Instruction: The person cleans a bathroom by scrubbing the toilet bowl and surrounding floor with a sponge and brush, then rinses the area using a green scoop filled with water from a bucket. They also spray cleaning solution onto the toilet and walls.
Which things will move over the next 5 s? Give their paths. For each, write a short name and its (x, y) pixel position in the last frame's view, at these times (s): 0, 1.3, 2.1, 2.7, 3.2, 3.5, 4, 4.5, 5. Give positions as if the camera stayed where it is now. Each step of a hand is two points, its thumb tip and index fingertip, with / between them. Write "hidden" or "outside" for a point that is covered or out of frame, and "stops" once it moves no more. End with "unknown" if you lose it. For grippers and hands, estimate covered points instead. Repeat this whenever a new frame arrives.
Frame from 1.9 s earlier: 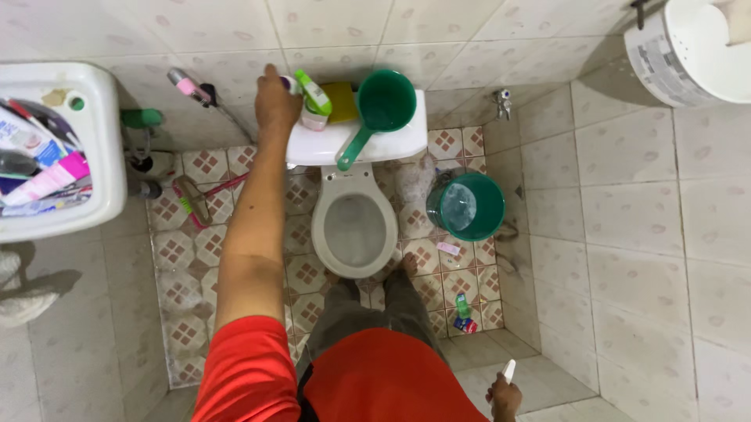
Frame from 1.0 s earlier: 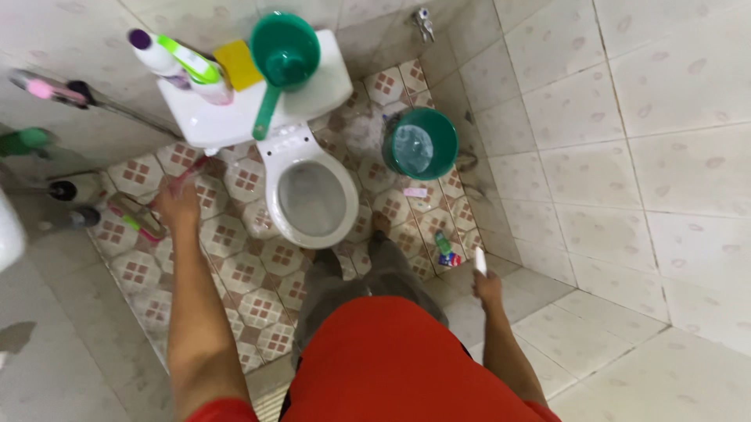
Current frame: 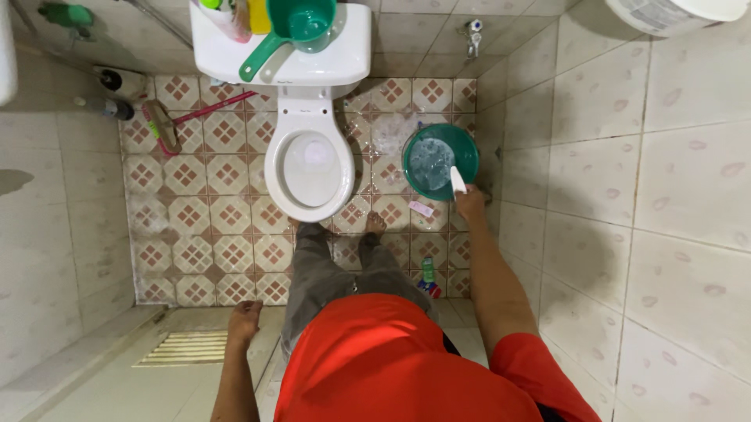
white scrub brush with blue bristles: (458, 181) (444, 228) (354, 213) (201, 164) (138, 247) (139, 285) (127, 267) (119, 272) (119, 269)
yellow and dark green sponge: (259, 15) (259, 15) (259, 15) (259, 15) (259, 15) hidden hidden hidden (275, 43)
left hand: (264, 295)/(258, 298) (250, 285)/(244, 289) (142, 213)/(142, 217) (201, 161)/(215, 163) (132, 238)/(145, 237) (134, 278)/(148, 276) (122, 264)/(135, 266) (111, 268)/(127, 270) (112, 265)/(126, 268)
right hand: (455, 183)/(459, 180) (439, 222)/(442, 228) (346, 213)/(359, 215) (212, 128)/(211, 115) (274, 26)/(277, 22) (283, 30)/(285, 33) (290, 38)/(297, 35) (276, 39)/(300, 32) (276, 63)/(287, 54)

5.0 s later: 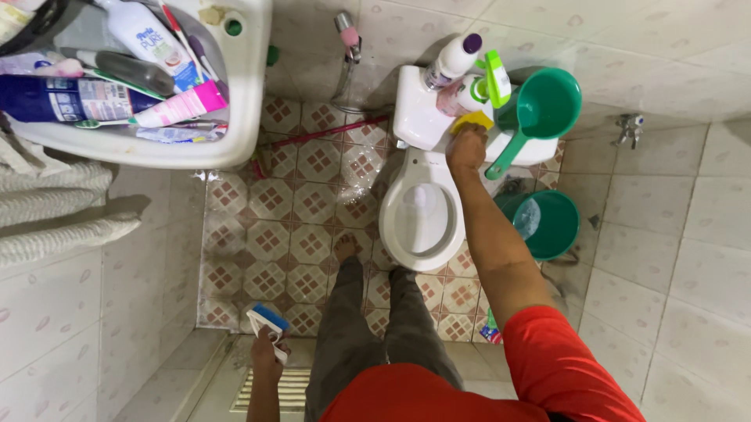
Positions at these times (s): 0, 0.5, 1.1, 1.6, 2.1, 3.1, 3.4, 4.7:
white scrub brush with blue bristles: (269, 325) (289, 277) (496, 236) (586, 264) (545, 216) (607, 168) (594, 139) (513, 115)
yellow and dark green sponge: (473, 121) (435, 210) (519, 284) (594, 304) (591, 288) (603, 205) (599, 185) (613, 270)
green plastic water scoop: (544, 107) (544, 107) (544, 107) (544, 107) (544, 107) (544, 107) (530, 105) (553, 230)
left hand: (265, 321)/(273, 323) (287, 277)/(292, 279) (489, 242)/(485, 248) (577, 275)/(563, 269) (543, 227)/(527, 232) (586, 165)/(575, 140) (532, 144)/(509, 142) (551, 251)/(538, 247)
right hand: (455, 133)/(468, 127) (439, 213)/(438, 218) (528, 263)/(521, 258) (591, 277)/(574, 274) (595, 277)/(583, 277) (595, 174)/(582, 182) (582, 150)/(574, 154) (614, 274)/(609, 274)

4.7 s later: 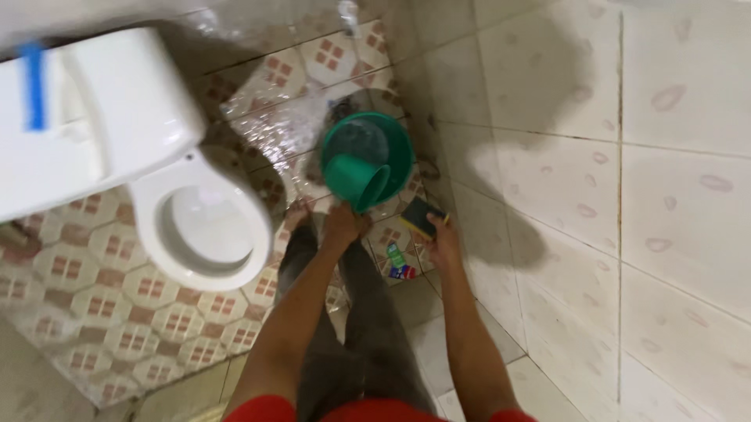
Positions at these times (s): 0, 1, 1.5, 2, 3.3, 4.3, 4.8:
yellow and dark green sponge: (422, 217) (426, 217) hidden hidden (399, 181) (123, 340) (36, 324)
green plastic water scoop: (357, 182) (363, 157) (410, 185) (416, 188) (402, 200) (139, 329) outside
left hand: (360, 213)/(348, 211) (366, 178)/(361, 174) (396, 220)/(393, 214) (402, 217)/(400, 218) (405, 247)/(403, 243) (174, 373)/(180, 355) outside
right hand: (432, 216)/(433, 214) (429, 220)/(435, 220) (394, 185)/(398, 172) (397, 177)/(402, 163) (391, 187)/(387, 176) (117, 345)/(103, 320) (39, 333)/(21, 312)

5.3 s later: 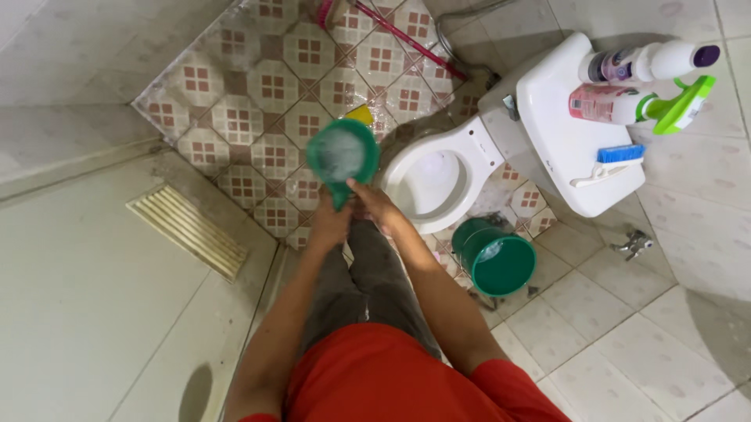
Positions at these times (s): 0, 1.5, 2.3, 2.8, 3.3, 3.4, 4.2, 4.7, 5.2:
green plastic water scoop: (343, 156) (437, 219) (449, 131) (409, 115) (341, 79) (329, 61) (265, 23) (168, 23) (173, 20)
left hand: (350, 201)/(344, 198) (284, 211)/(292, 219) (280, 228)/(287, 231) (269, 222)/(266, 227) (259, 224)/(261, 227) (261, 222)/(262, 224) (251, 211)/(254, 210) (138, 123)/(151, 121) (161, 44)/(180, 55)
right hand: (355, 185)/(351, 193) (435, 226)/(418, 225) (447, 151)/(432, 158) (408, 137)/(400, 142) (350, 89)/(355, 107) (335, 78)/(340, 98) (286, 37)/(290, 58) (191, 22)/(209, 38) outside

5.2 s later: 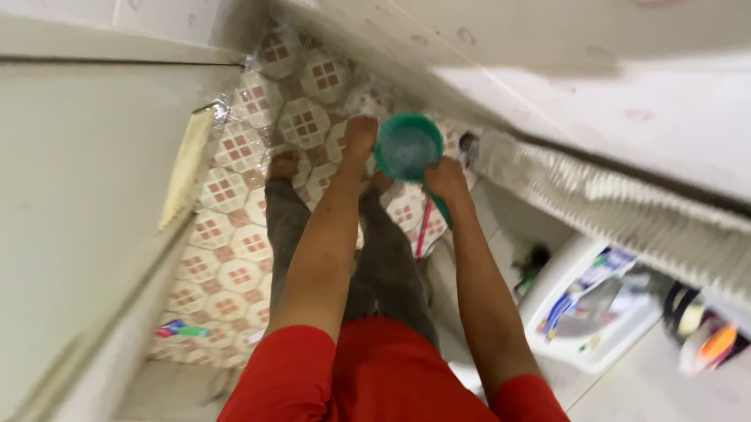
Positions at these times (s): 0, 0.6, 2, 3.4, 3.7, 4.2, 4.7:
green plastic water scoop: (408, 149) (393, 128) (274, 115) (222, 203) (213, 239) (215, 256) (245, 298)
left hand: (375, 114)/(371, 127) (363, 96)/(371, 94) (205, 133)/(209, 131) (210, 320)/(217, 308) (235, 326)/(243, 315) (262, 332)/(266, 320) (262, 310)/(267, 298)
right hand: (430, 164)/(434, 173) (419, 141)/(424, 154) (305, 120)/(307, 128) (235, 194)/(247, 193) (224, 230)/(231, 226) (222, 249)/(227, 244) (239, 294)/(222, 280)

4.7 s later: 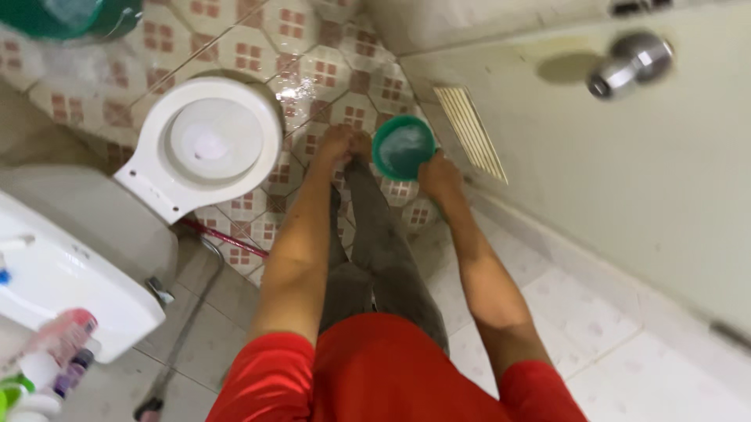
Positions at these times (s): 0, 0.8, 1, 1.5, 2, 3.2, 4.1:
green plastic water scoop: (404, 149) (376, 113) (379, 108) (372, 110) (369, 127) (351, 155) (386, 105)
left hand: (348, 123)/(353, 133) (210, 122)/(202, 118) (211, 135)/(212, 134) (253, 145)/(255, 148) (314, 109)/(324, 118) (310, 153)/(311, 152) (363, 188)/(361, 187)
right hand: (427, 163)/(441, 152) (395, 126)/(403, 126) (398, 119)/(409, 114) (392, 126)/(394, 134) (396, 135)/(405, 113) (375, 156)/(377, 138) (386, 113)/(386, 106)

